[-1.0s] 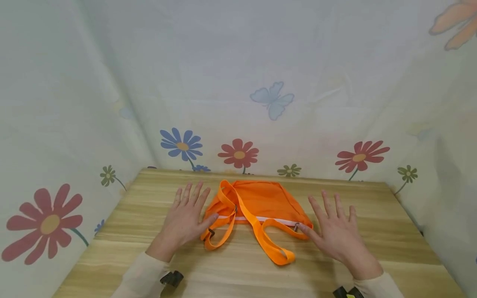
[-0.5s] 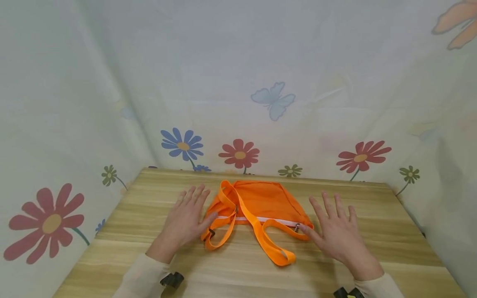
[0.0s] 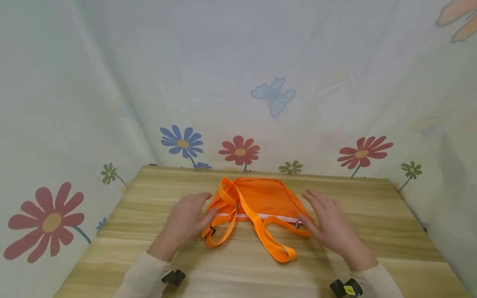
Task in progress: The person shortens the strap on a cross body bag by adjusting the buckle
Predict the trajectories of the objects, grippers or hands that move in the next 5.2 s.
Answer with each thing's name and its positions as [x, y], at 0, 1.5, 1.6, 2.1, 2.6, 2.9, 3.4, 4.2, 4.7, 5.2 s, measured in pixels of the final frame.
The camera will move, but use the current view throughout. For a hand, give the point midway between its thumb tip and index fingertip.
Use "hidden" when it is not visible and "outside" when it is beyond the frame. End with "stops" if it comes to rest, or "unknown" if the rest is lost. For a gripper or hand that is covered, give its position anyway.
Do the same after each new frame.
left hand: [211, 202] [230, 214] [229, 214] [233, 207] [235, 206] [238, 208] [243, 212] [246, 216] [247, 219] [243, 216]
right hand: [294, 204] [256, 208] [255, 208] [256, 207] [254, 208] [249, 209] [248, 214] [250, 220] stops

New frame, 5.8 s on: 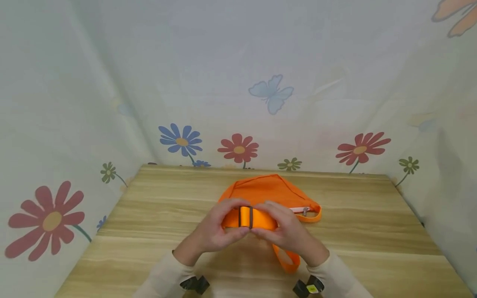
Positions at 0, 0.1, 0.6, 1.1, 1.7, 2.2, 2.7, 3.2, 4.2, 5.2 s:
right hand: [247, 218] [245, 219] [252, 217] [251, 217] [246, 220] [256, 220] [251, 219] [250, 222] [253, 220] [251, 223]

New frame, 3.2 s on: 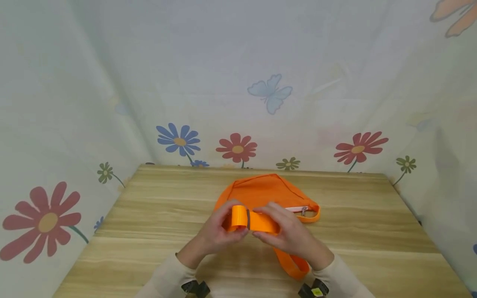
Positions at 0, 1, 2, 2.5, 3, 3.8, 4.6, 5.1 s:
left hand: [242, 219] [244, 216] [248, 220] [245, 225] [232, 223] [216, 223] [241, 222] [244, 217]
right hand: [249, 222] [252, 220] [250, 223] [252, 225] [257, 222] [260, 220] [253, 221] [256, 218]

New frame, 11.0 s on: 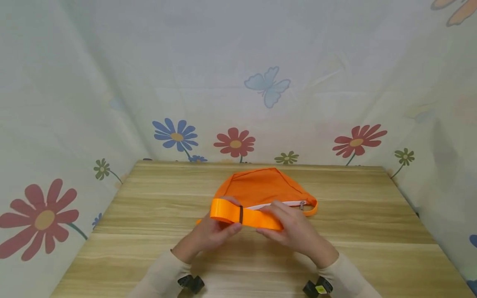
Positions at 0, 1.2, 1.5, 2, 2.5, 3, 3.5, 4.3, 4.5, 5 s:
left hand: [237, 214] [247, 224] [242, 228] [230, 221] [214, 221] [202, 220] [190, 219] [242, 219] [246, 218] [239, 216]

